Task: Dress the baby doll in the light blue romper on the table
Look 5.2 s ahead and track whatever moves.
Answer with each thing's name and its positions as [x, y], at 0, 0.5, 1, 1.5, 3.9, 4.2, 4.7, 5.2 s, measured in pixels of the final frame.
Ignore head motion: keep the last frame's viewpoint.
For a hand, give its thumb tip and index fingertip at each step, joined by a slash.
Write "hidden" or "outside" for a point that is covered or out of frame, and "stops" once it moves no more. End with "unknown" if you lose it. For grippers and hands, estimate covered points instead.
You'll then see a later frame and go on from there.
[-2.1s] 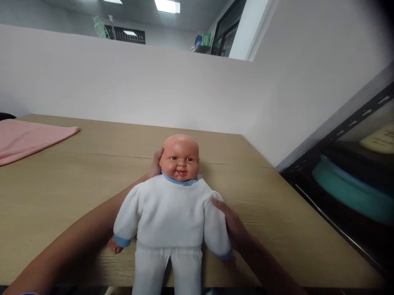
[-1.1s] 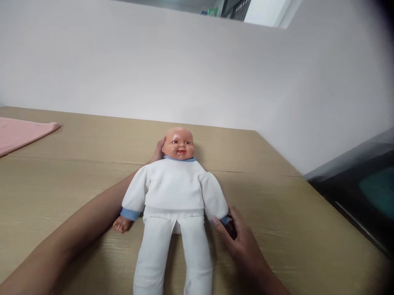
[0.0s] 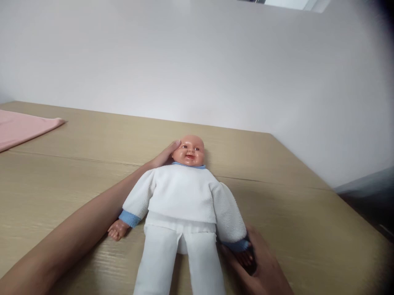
left hand: [181, 140]/[195, 148] [183, 141]/[192, 145] [182, 143]/[184, 140] [182, 144]/[184, 142] outside outside unknown

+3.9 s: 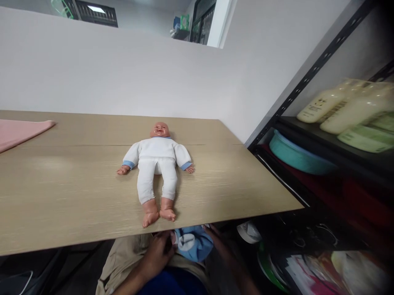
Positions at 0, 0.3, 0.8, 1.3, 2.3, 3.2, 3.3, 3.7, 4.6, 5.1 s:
light blue romper: [192, 243] [185, 252] [167, 266] [172, 238] [164, 217] [154, 244] [154, 247] [152, 242] [146, 228] [156, 220]
left hand: [177, 248]/[176, 239] [155, 274]/[152, 268] [169, 260]/[173, 209] [171, 220]/[176, 204] [161, 202]/[157, 181] [144, 227]/[160, 200] [145, 228]/[162, 202] [124, 276]/[147, 255] [139, 240]/[146, 203] [138, 212]/[138, 212]

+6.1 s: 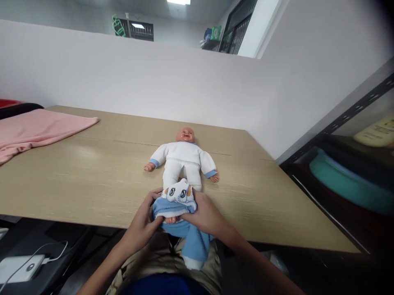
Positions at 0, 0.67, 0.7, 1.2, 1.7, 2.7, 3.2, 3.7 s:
light blue romper: [180, 218] [179, 192] [179, 192] [190, 198] [194, 196] [193, 191] [196, 186] [200, 203]
left hand: [162, 212]/[165, 200] [161, 184]/[167, 175] [160, 187]/[166, 177] [192, 189]/[194, 180] [192, 194]/[193, 192] [187, 191]/[188, 193] [194, 179]/[192, 187] [202, 199]/[196, 194]
right hand: [181, 213]/[176, 199] [180, 189]/[177, 177] [182, 188]/[179, 178] [197, 193]/[193, 190] [206, 196]/[206, 198] [214, 200]/[193, 191] [218, 198]/[196, 190] [209, 205]/[212, 191]

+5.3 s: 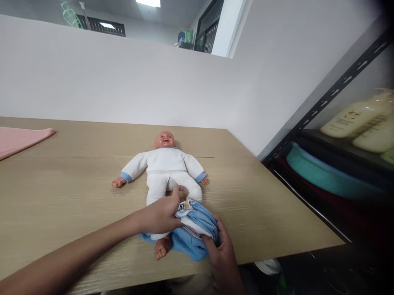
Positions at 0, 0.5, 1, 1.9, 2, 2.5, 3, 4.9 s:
light blue romper: [191, 229] [187, 224] [184, 218] [178, 215] [177, 216] [169, 211] [169, 209] [166, 193]
right hand: [200, 227]/[200, 219] [202, 218]/[200, 208] [200, 214]/[201, 203] [200, 216]/[194, 206] [198, 208]/[195, 204] [186, 186]/[185, 188] [186, 193]/[185, 190] [181, 173]/[185, 177]

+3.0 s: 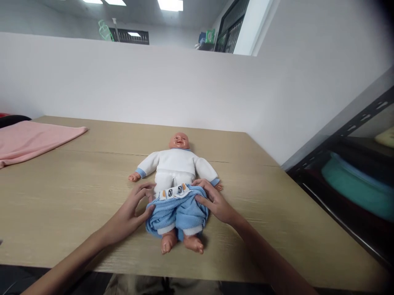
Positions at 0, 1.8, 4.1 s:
light blue romper: [177, 210] [176, 194] [171, 192]
left hand: [154, 203]/[153, 203] [158, 168]/[157, 171] [155, 163]/[161, 164]
right hand: [195, 196]/[195, 193] [192, 176]/[196, 180] [197, 169]/[189, 170]

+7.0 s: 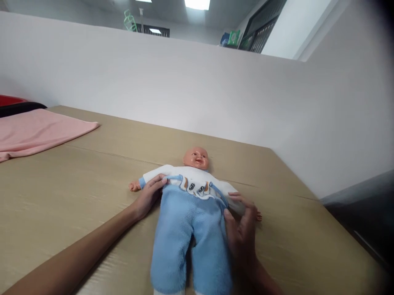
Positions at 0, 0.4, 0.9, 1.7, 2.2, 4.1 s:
light blue romper: [192, 225] [192, 221] [193, 212] [190, 222] [186, 224] [190, 222]
left hand: [168, 179]/[167, 186] [168, 185]/[167, 192] [167, 189]/[171, 189] [152, 184]/[158, 188] [157, 168]/[158, 176] [181, 168]/[182, 171]
right hand: [227, 209]/[231, 200] [170, 173]/[165, 169] [163, 171]/[154, 165] [181, 175]/[166, 172] [169, 179]/[176, 180] [192, 170]/[194, 166]

